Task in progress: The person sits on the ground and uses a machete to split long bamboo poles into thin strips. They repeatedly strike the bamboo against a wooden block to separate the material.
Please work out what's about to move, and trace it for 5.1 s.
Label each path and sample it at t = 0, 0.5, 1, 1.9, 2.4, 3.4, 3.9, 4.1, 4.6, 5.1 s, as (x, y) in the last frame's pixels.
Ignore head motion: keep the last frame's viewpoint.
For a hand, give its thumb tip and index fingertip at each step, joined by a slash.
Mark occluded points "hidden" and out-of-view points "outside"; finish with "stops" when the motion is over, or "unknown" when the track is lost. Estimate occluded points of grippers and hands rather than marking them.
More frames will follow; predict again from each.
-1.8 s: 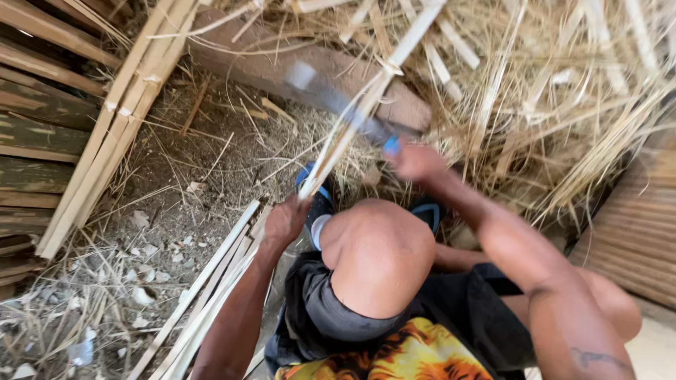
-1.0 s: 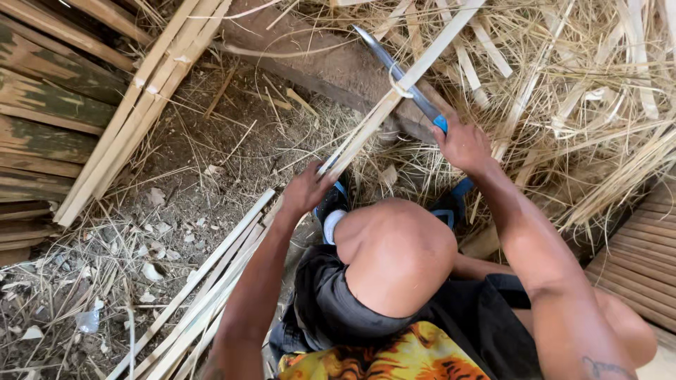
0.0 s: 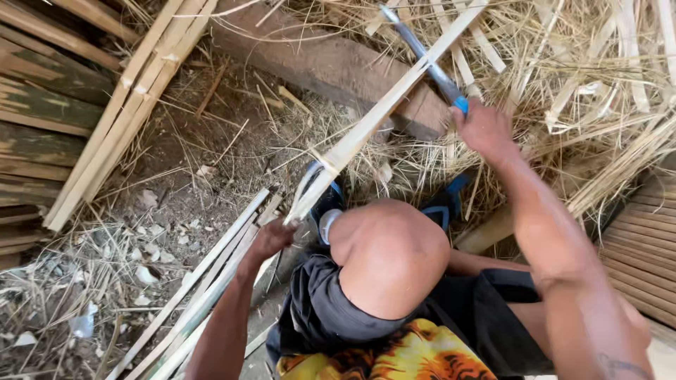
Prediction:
machete with blue handle: (431, 65) (432, 73) (410, 79) (402, 87) (418, 92) (443, 74) (388, 89) (368, 99) (366, 95) (359, 90)
long pale bamboo slat: (364, 129) (366, 134) (376, 123) (330, 176) (320, 180) (358, 178) stops
thin frayed bamboo sliver: hidden hidden hidden hidden hidden (256, 191) (257, 179) (261, 176) (274, 163) (267, 155)
flat white bamboo offcut: hidden hidden hidden hidden hidden (377, 19) (344, 44) (340, 46) (343, 43) (347, 40)
left hand: (295, 226)/(292, 230) (356, 146)/(352, 139) (382, 118)/(354, 85) (314, 203)/(301, 195) (306, 213)/(294, 206) (381, 47)/(352, 6) (298, 119)/(288, 105) (300, 119)/(297, 106) (278, 155)/(275, 146) (260, 159)/(267, 163)
right hand: (454, 108)/(471, 115) (443, 113)/(458, 117) (428, 123)/(445, 123) (428, 130)/(443, 130) (440, 118)/(458, 123) (434, 125)/(426, 138) (403, 153)/(401, 147) (393, 139)/(401, 145) (387, 136)/(395, 143) (381, 135)/(390, 133)

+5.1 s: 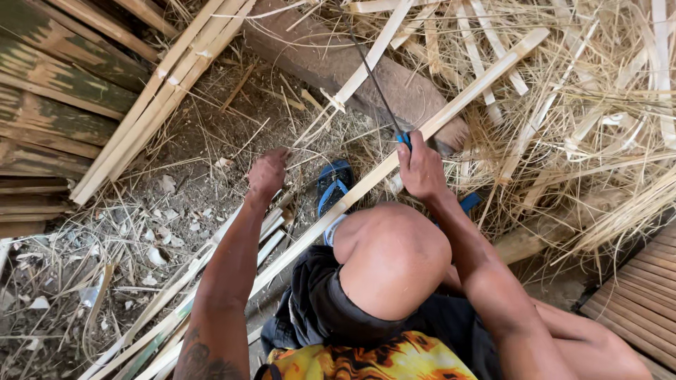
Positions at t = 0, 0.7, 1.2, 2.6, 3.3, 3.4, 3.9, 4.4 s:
machete with blue handle: (382, 97) (420, 93) (416, 101) (400, 108) (460, 78) (448, 79) (402, 115) (422, 108)
thin frayed bamboo sliver: (287, 153) (247, 219) (307, 142) (256, 127) (322, 136) (323, 138) (306, 113) (532, 33)
flat white bamboo offcut: (375, 51) (411, 34) stops
left hand: (281, 156)/(287, 161) (395, 14)/outside (310, 136)/(312, 135) (262, 136)/(240, 115) (346, 111)/(347, 107) (348, 110)/(349, 109) (341, 92)/(343, 84) outside
right hand: (400, 142)/(408, 141) (428, 150)/(423, 164) (419, 160)/(415, 167) (418, 158)/(413, 169) (444, 133)/(438, 132) (432, 146)/(430, 147) (414, 164)/(420, 164) (425, 154)/(427, 163)

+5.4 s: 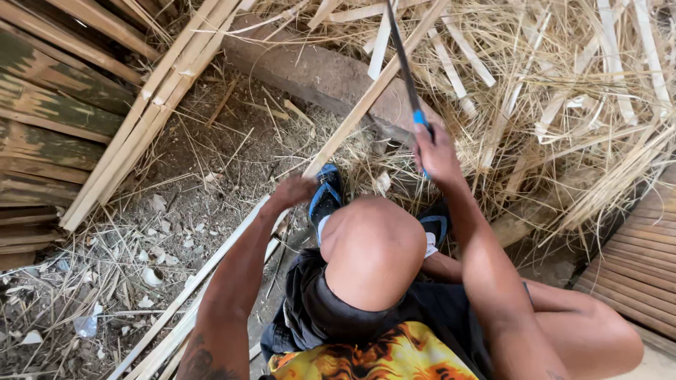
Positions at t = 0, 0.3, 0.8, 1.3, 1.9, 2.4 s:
machete with blue handle: (408, 79) (433, 97) (352, 132) (380, 111) (390, 105) (337, 161)
long pale bamboo slat: (333, 146) (341, 150) (365, 127) (350, 139) (347, 135) (357, 132)
left hand: (315, 190)/(310, 190) (315, 191)/(316, 172) (342, 156)/(341, 139) (313, 197)/(308, 191) (309, 197)/(306, 184) (330, 168)/(331, 179)
right hand: (416, 129)/(416, 136) (438, 154)/(449, 146) (387, 171)/(402, 171) (416, 151)/(426, 145) (433, 143)/(440, 150) (380, 180)/(395, 172)

